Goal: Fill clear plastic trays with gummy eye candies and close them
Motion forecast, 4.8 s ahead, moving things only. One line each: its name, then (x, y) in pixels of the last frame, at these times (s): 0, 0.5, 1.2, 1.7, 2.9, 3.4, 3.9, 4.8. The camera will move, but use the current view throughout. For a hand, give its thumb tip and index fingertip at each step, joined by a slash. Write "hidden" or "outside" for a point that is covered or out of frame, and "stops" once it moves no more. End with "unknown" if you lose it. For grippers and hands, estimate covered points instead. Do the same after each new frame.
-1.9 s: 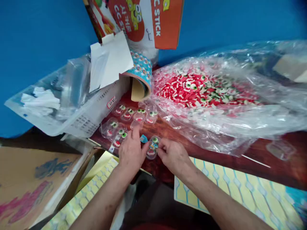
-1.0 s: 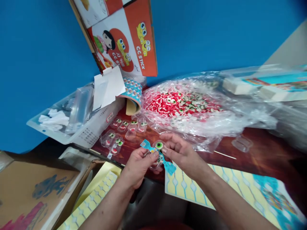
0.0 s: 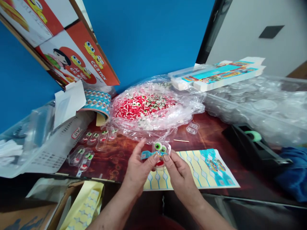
clear tray of gummy eyes: (87, 161) (87, 161) (87, 161) (87, 161) (87, 161) (88, 160) (112, 157) (123, 157)
blue sticker label: (213, 166) (213, 166) (213, 166) (213, 166) hidden hidden hidden (128, 159)
yellow and blue sticker sheet: (187, 170) (187, 170) (174, 169) (172, 179) (166, 168) stops
left hand: (157, 154)/(152, 145) (161, 154)/(161, 154) (186, 173)/(182, 154) (202, 159)/(200, 157) (107, 159)/(109, 155) (90, 165)/(84, 155) (112, 165)/(111, 159) (116, 166)/(116, 159)

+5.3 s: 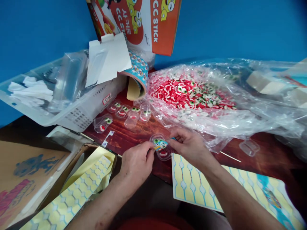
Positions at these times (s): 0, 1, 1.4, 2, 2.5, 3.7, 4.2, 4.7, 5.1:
clear tray of gummy eyes: (161, 147) (154, 142) (169, 151) (189, 162) (205, 170) hidden hidden hidden hidden
clear tray of gummy eyes: (105, 125) (105, 125) (105, 125) (105, 125) (105, 125) (105, 125) (105, 125) (105, 123) (113, 136)
blue sticker label: (160, 144) (154, 143) (167, 149) (185, 161) (199, 171) hidden hidden hidden hidden
yellow and blue sticker sheet: (230, 190) (230, 190) (230, 190) (230, 190) (230, 190) (230, 190) (237, 199) (206, 176) (227, 188)
left hand: (151, 148)/(154, 148) (156, 155)/(160, 148) unknown
right hand: (167, 139)/(169, 142) (159, 140)/(157, 133) (174, 142)/(178, 145) (222, 165)/(222, 148) (215, 174)/(203, 174) unknown

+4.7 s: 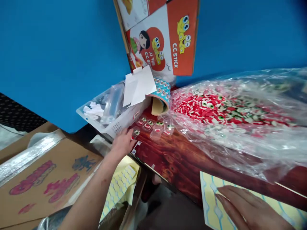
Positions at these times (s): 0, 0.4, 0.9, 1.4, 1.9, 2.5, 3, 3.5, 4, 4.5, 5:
clear tray of gummy eyes: (135, 134) (141, 146) (197, 153) (191, 160) stops
blue sticker label: outside outside outside outside outside outside outside outside outside outside (191, 155)
yellow and blue sticker sheet: (252, 208) outside (256, 224) (257, 226) outside outside outside outside outside outside outside
left hand: (134, 138)/(133, 129) (146, 148)/(144, 141) (231, 174)/(218, 155) outside unknown
right hand: (223, 201)/(214, 194) (299, 219)/(287, 215) outside unknown

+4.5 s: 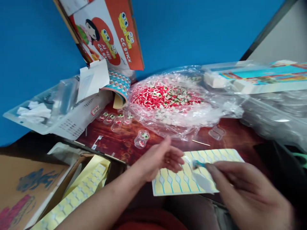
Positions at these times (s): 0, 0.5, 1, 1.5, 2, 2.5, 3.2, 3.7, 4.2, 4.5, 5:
clear tray of gummy eyes: (142, 139) (142, 139) (142, 139) (142, 139) (142, 139) (142, 139) (142, 139) (142, 139) (143, 145) (142, 144) (146, 147)
blue sticker label: (197, 164) (144, 137) (146, 138) (146, 139) (146, 139) (144, 142) (145, 142) (145, 147) (146, 145) (143, 144) (150, 150)
left hand: (175, 139)/(187, 157) (136, 133)/(137, 128) (138, 133)/(140, 130) (141, 134)/(141, 134) (143, 143)/(144, 137) (136, 135)/(138, 133) (139, 137)/(141, 136) (139, 139)/(142, 140) (141, 144)/(143, 139) (140, 144)/(143, 141) (144, 143)/(142, 143)
right hand: (195, 163)/(200, 164) (147, 134)/(151, 129) (148, 134)/(150, 131) (148, 136)/(150, 132) (143, 132)/(147, 131) (146, 139)/(150, 139) (149, 141)/(149, 141) (148, 145)/(148, 147) (150, 146)/(149, 147) (148, 140)/(148, 137) (148, 140)/(151, 134)

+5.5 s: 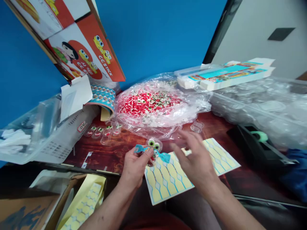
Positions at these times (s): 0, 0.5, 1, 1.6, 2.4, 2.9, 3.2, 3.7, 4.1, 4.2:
clear tray of gummy eyes: (153, 151) (171, 154) (178, 153) (177, 159) outside hidden hidden hidden hidden hidden
blue sticker label: (153, 153) (160, 155) (171, 156) (166, 161) outside hidden hidden hidden hidden hidden
yellow and blue sticker sheet: (190, 168) (190, 168) (190, 168) (190, 168) (179, 167) (180, 164) (193, 118) (178, 165) (181, 166) (182, 168)
left hand: (154, 148)/(151, 149) (166, 155)/(165, 149) (166, 150)/(165, 155) (175, 159)/(171, 148) (183, 167)/(173, 148) (179, 155)/(177, 154) (165, 133)/(173, 135) (150, 172)/(150, 152) (154, 173)/(159, 166) (154, 167)/(158, 167)
right hand: (170, 148)/(168, 141) (170, 153)/(164, 158) (177, 152)/(171, 161) (173, 155)/(170, 169) outside outside (193, 188)/(182, 164) (205, 193)/(195, 179) (221, 187)/(208, 186) (224, 184)/(214, 185)

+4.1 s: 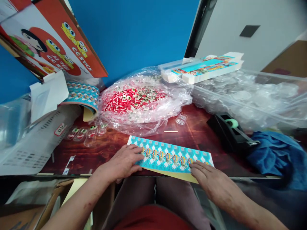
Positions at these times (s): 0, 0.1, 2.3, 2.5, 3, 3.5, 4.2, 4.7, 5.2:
yellow and blue sticker sheet: (168, 158) (168, 160) (153, 160) (152, 159) (151, 159) (167, 157) (166, 154) (168, 156) (171, 158)
right hand: (200, 173)/(191, 173) (202, 170)/(195, 172) (194, 163)/(182, 155) (189, 162)/(180, 154) (191, 157)/(180, 149) (166, 161)/(151, 149) (145, 162)/(132, 153) (148, 164)/(134, 156) (148, 168)/(135, 161)

